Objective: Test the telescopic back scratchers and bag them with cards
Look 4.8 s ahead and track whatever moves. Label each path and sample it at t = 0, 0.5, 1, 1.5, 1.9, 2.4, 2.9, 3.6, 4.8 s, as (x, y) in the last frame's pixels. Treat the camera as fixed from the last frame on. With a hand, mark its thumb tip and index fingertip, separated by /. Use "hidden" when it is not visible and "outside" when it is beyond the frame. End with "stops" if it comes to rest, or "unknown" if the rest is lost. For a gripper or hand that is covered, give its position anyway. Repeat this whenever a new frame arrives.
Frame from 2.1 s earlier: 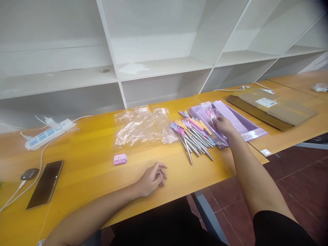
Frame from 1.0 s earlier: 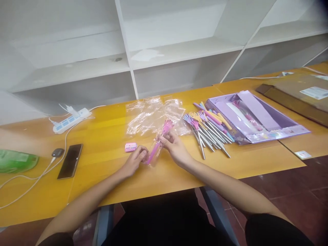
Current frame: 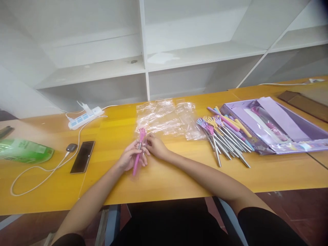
pink back scratcher in clear bag: (139, 151) (139, 152) (139, 153) (139, 153) (141, 155) (151, 165) (143, 172) (144, 174) (143, 178)
small pink card: hidden hidden (147, 146) (147, 146) (155, 143) (170, 136) (160, 144) hidden (168, 138)
left hand: (142, 150)/(142, 145) (142, 151)/(142, 146) (142, 153)/(144, 146) (141, 153)/(144, 147) (144, 154)/(145, 149) (156, 159)/(156, 150) (155, 154)/(156, 149) (156, 156)/(158, 150) (154, 163)/(157, 140)
right hand: (143, 144)/(143, 144) (142, 145)/(143, 142) (141, 140)/(141, 141) (140, 139)/(140, 137) (153, 137)/(153, 135) (162, 138)/(163, 136) (156, 148)/(157, 142) (157, 148)/(155, 149) (168, 138)/(166, 135)

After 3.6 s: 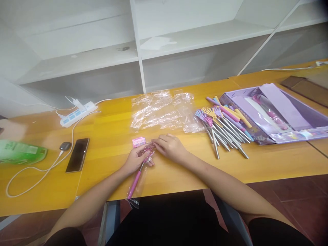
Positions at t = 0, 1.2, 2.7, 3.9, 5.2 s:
pink back scratcher in clear bag: (140, 170) (140, 175) (141, 175) (142, 172) (134, 156)
small pink card: hidden (164, 133) (155, 143) (152, 141) (126, 127)
left hand: (153, 152)/(155, 145) (151, 159)/(153, 135) (143, 150)/(154, 136) (155, 152)/(157, 145) (130, 134)/(131, 135)
right hand: (154, 143)/(152, 144) (165, 133)/(162, 130) (157, 141)/(153, 139) (157, 147)/(150, 143) (141, 182)/(144, 184)

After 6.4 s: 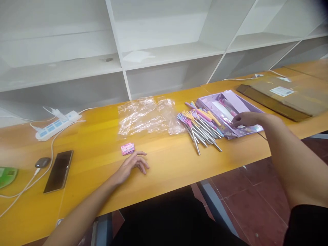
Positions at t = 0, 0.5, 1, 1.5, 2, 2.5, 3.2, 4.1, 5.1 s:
telescopic back scratcher with yellow claw: hidden hidden (203, 125) (210, 109) (151, 151) (140, 155) (138, 153) (1, 118) (21, 114)
yellow handle grip: (204, 115) (204, 115) (204, 115) (204, 115) (204, 115) (204, 115) (210, 115) (131, 101) (129, 98)
left hand: (137, 157)/(145, 157) (138, 158)/(146, 158) (139, 158)/(146, 158) (139, 159)/(146, 159) (153, 170)/(151, 170) (151, 167)/(152, 174) (150, 165)/(151, 172) (68, 110)/(71, 112) (79, 105)/(74, 105)
right hand: (231, 121)/(234, 122) (198, 124)/(203, 126) (195, 121)/(201, 125) (207, 109)/(209, 109) (148, 152)/(152, 151) (215, 117)/(216, 114) (214, 117)/(215, 117) (155, 92)/(157, 90) (145, 99)/(134, 99)

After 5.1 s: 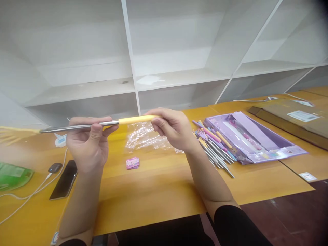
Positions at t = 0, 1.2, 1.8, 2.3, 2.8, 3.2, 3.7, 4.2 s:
telescopic back scratcher with yellow claw: (64, 128) (89, 122) (105, 123) (106, 123) (93, 116) (136, 114) (138, 122) (140, 117)
yellow handle grip: (139, 119) (150, 115) (140, 120) (140, 121) (125, 127) (124, 126) (124, 126) (114, 122)
left hand: (101, 124)/(97, 123) (58, 116)/(68, 120) (81, 118)/(94, 124) (84, 117)/(97, 125) (113, 121)/(121, 120) (128, 126)/(132, 129) (128, 127)/(131, 122) (118, 123)/(120, 121)
right hand: (153, 120)/(143, 119) (160, 114)/(154, 118) (151, 120)/(146, 125) (147, 121)/(148, 130) (131, 131)/(131, 133) (147, 124)/(148, 115) (149, 119)/(142, 119) (156, 113)/(148, 114)

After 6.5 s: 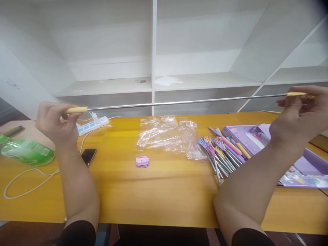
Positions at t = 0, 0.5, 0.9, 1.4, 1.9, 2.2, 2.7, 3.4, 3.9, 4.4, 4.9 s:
telescopic back scratcher with yellow claw: (192, 101) (200, 105) (188, 107) (176, 107) (170, 111) (169, 112) (170, 113) (163, 120) (155, 119) (157, 118) (156, 112)
yellow handle grip: (75, 110) (86, 111) (96, 114) (86, 114) (117, 117) (121, 118) (125, 118) (141, 123) (140, 121) (135, 120) (122, 115)
left hand: (79, 113)/(71, 106) (87, 116)/(77, 116) (98, 119)/(95, 113) (91, 116)/(91, 111) (121, 120)/(119, 115) (125, 121)/(123, 115) (133, 124)/(130, 118) (145, 126)/(141, 122) (142, 122)/(142, 119) (137, 120)/(137, 119) (125, 115)/(125, 114)

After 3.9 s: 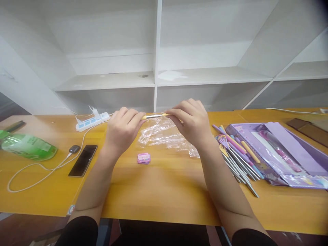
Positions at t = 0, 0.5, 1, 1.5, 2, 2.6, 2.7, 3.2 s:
telescopic back scratcher with yellow claw: (158, 115) (160, 114) (159, 107) (168, 100) (168, 102) (184, 101) (183, 100) (189, 100)
yellow handle grip: (142, 118) (137, 116) (123, 111) hidden hidden (74, 107) (69, 107) (67, 108)
left hand: (144, 119)/(145, 115) (139, 116)/(139, 115) (127, 111)/(127, 110) (94, 105)/(94, 101) (96, 105)/(96, 105) (80, 110)/(73, 104) (76, 111)/(69, 104) (70, 107)/(70, 106)
right hand: (169, 113)/(167, 114) (175, 111)/(175, 114) (190, 105)/(191, 106) (233, 95)/(239, 95) (235, 96)/(238, 97) (275, 92)/(283, 98) (274, 92)/(283, 97) (316, 69)/(310, 87)

